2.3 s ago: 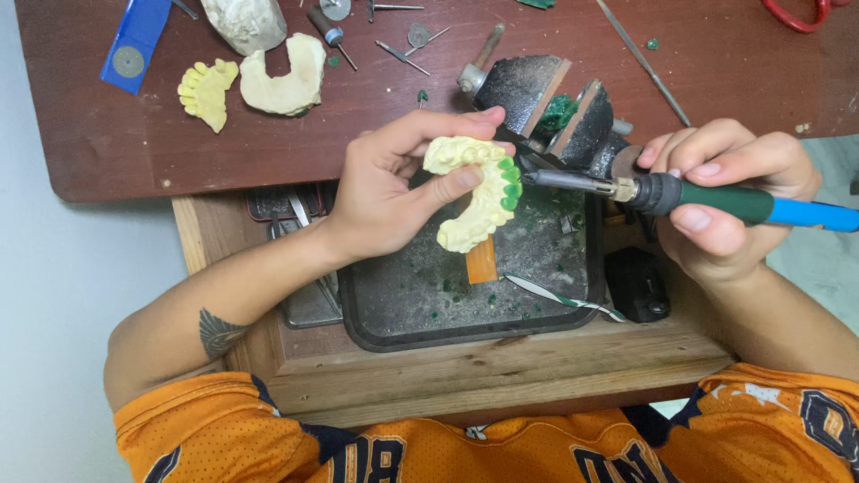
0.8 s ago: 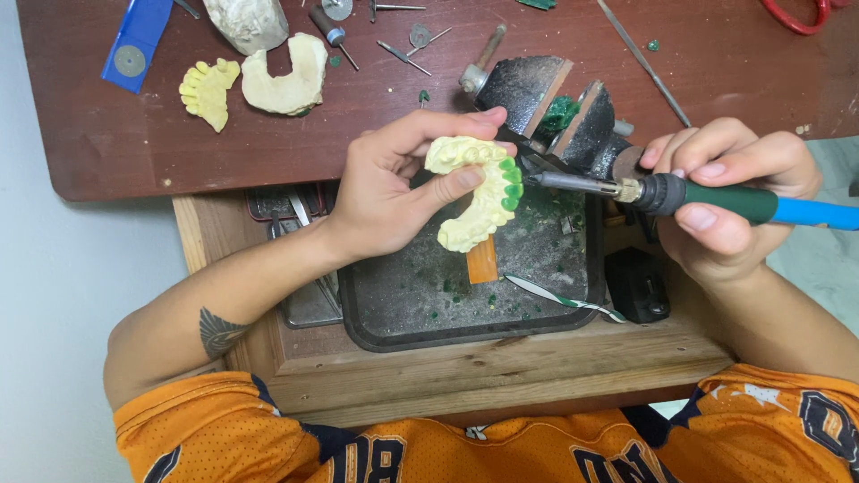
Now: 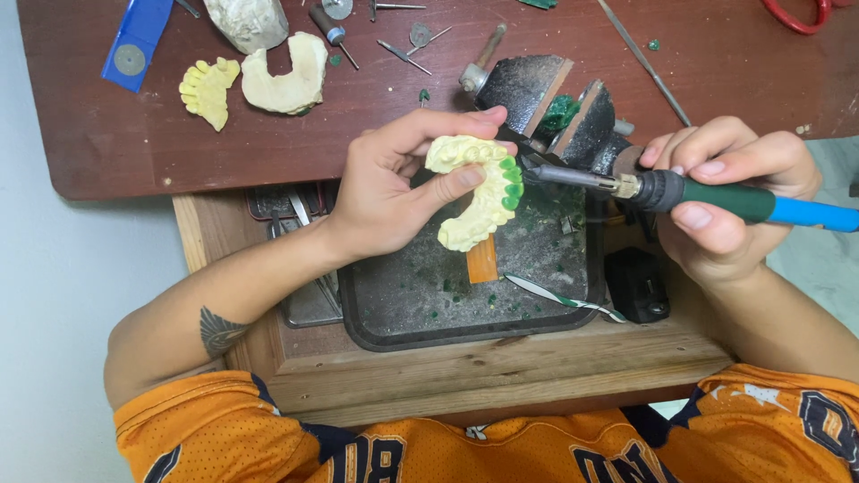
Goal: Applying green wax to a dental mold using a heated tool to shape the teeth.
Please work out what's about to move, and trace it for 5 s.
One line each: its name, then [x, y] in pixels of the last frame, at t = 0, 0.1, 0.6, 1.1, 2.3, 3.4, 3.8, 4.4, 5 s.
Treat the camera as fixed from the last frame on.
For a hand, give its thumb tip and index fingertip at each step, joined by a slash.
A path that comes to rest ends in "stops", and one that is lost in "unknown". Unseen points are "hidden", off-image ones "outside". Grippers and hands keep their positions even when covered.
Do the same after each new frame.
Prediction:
yellow dental mold with green wax teeth: [490, 188] [489, 188] [490, 186] [491, 187] [492, 188] [491, 187] [478, 172] [495, 170] [537, 196]
soldering iron with green and blue handle: [693, 195] [692, 196] [693, 193] [693, 192] [698, 197] [713, 188] [736, 150] [738, 141] [734, 155]
left hand: [477, 181]/[486, 133] [476, 181]/[488, 132] [477, 181]/[486, 133] [479, 181]/[488, 134] [478, 182]/[487, 134] [477, 180]/[484, 134] [461, 168]/[449, 111] [474, 182]/[469, 119] [518, 206]/[507, 156]
right hand: [680, 207]/[718, 176] [681, 210]/[719, 179] [681, 207]/[718, 173] [678, 205]/[718, 173] [688, 207]/[721, 177] [703, 200]/[735, 166] [721, 178]/[768, 130] [716, 172]/[756, 115] [729, 167]/[757, 133]

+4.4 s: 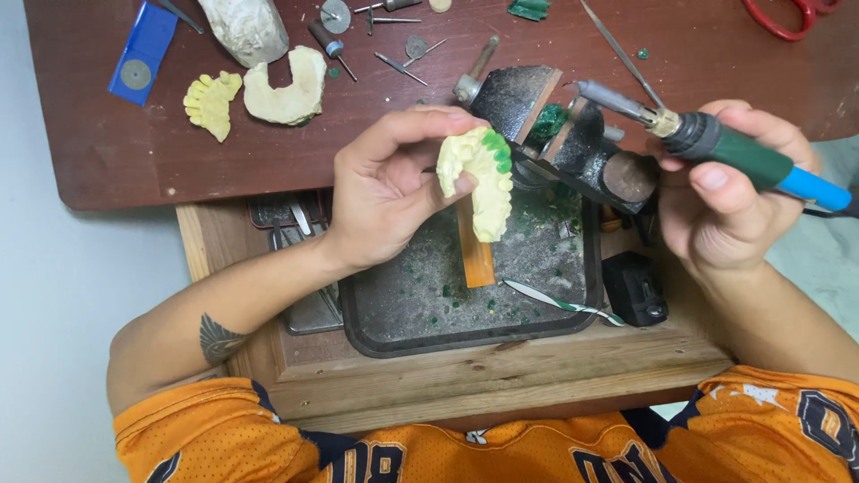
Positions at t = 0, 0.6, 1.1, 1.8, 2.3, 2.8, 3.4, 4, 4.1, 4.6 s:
yellow dental mold with green wax teeth: [487, 176] [528, 200] [515, 202] [516, 212] [511, 217] [508, 219] [509, 219] [508, 210] stops
soldering iron with green and blue handle: [722, 145] [719, 158] [722, 158] [719, 155] [716, 154] [715, 155] [717, 153] [717, 172] [695, 190] [675, 202]
left hand: [468, 189]/[461, 128] [511, 211]/[499, 162] [498, 209]/[482, 168] [497, 219]/[486, 181] [492, 229]/[485, 189] [492, 227]/[482, 187] [492, 232]/[483, 184] [488, 222]/[476, 175] [490, 225]/[472, 181] [493, 223]/[473, 184]
right hand: [703, 175]/[738, 120] [715, 170]/[739, 137] [724, 162]/[749, 135] [721, 156]/[745, 133] [723, 155]/[743, 133] [721, 154]/[741, 132] [726, 156]/[746, 133] [715, 180]/[742, 152] [685, 201]/[714, 162] [660, 218]/[692, 183]

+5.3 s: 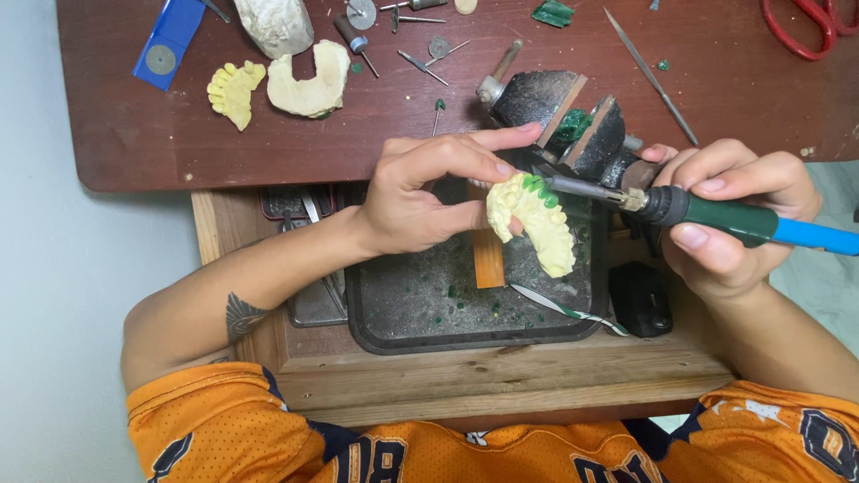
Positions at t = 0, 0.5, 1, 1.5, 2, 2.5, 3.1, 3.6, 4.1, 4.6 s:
soldering iron with green and blue handle: [698, 211] [699, 210] [699, 208] [699, 208] [702, 207] [748, 182] [748, 175] [746, 167] stops
left hand: [508, 220]/[497, 187] [509, 220]/[497, 187] [507, 221]/[498, 186] [507, 220]/[498, 185] [507, 220]/[498, 184] [511, 220]/[505, 169] stops
right hand: [680, 230]/[721, 195] [679, 227]/[720, 192] [679, 226]/[719, 192] [683, 224]/[719, 190] [684, 223]/[723, 191] [744, 194]/[772, 162] [750, 179]/[774, 155] [754, 170]/[775, 146] stops

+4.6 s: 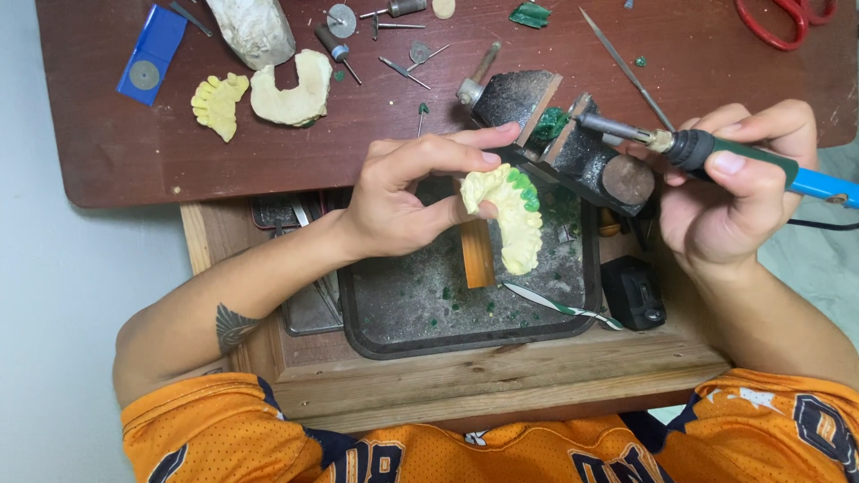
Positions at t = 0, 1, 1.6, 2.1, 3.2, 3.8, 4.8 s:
soldering iron with green and blue handle: [721, 156] [687, 198] [686, 198] [685, 198] [686, 196] [717, 171] [714, 163]
right hand: [730, 157]/[750, 135] [673, 213]/[705, 180] [673, 213]/[705, 179] [675, 211]/[708, 178] [673, 211]/[706, 177] [716, 179]/[742, 152] [722, 164]/[741, 144]

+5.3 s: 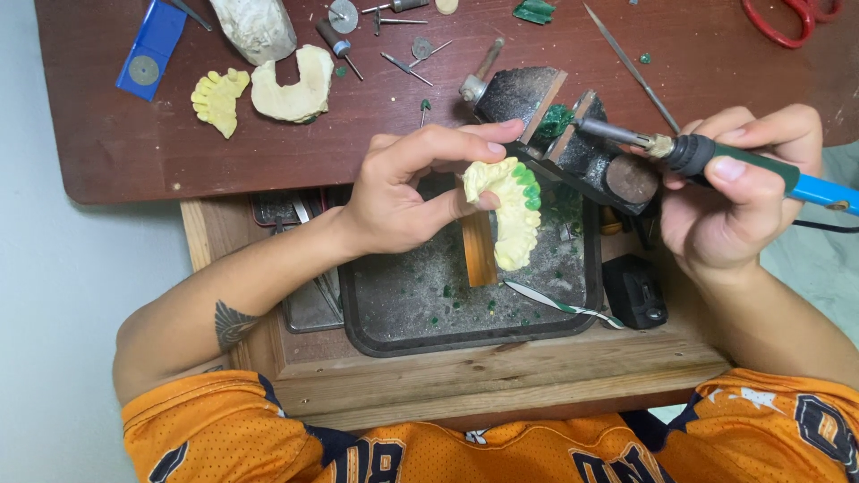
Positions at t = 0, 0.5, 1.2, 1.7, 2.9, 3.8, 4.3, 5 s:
soldering iron with green and blue handle: [722, 161] [721, 163] [706, 194] [695, 193] [700, 190] [701, 192] [728, 168] [727, 159]
right hand: [728, 163]/[748, 142] [728, 164]/[749, 144] [698, 206]/[728, 171] [686, 208]/[720, 175] [690, 203]/[724, 170] [695, 205]/[726, 170] [729, 170]/[752, 145] [735, 158]/[753, 138]

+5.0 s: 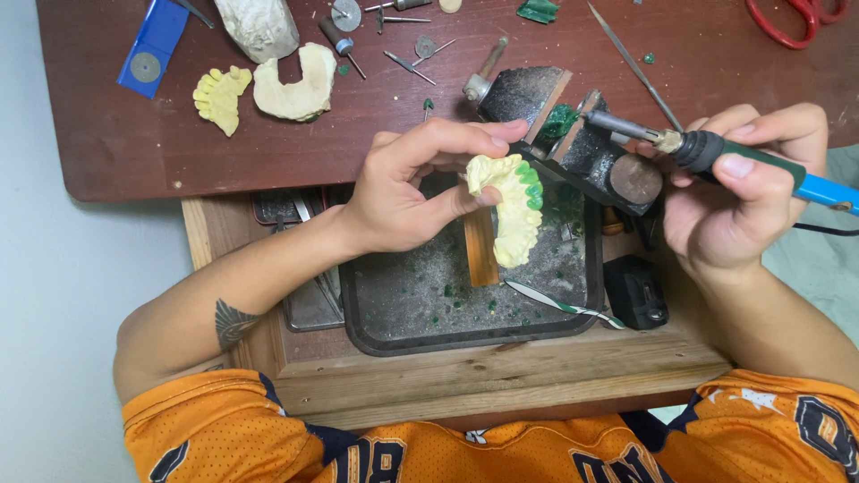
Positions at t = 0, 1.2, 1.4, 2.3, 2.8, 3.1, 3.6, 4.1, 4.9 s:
soldering iron with green and blue handle: [729, 158] [730, 160] [730, 160] [731, 158] [735, 165] [716, 188] [699, 198] [696, 198] [703, 194]
right hand: [737, 158]/[755, 138] [741, 158]/[758, 140] [739, 157]/[756, 136] [738, 156]/[756, 136] [738, 165]/[759, 144] [713, 194]/[740, 162] [688, 209]/[723, 176] [687, 210]/[722, 176] [696, 204]/[725, 173]

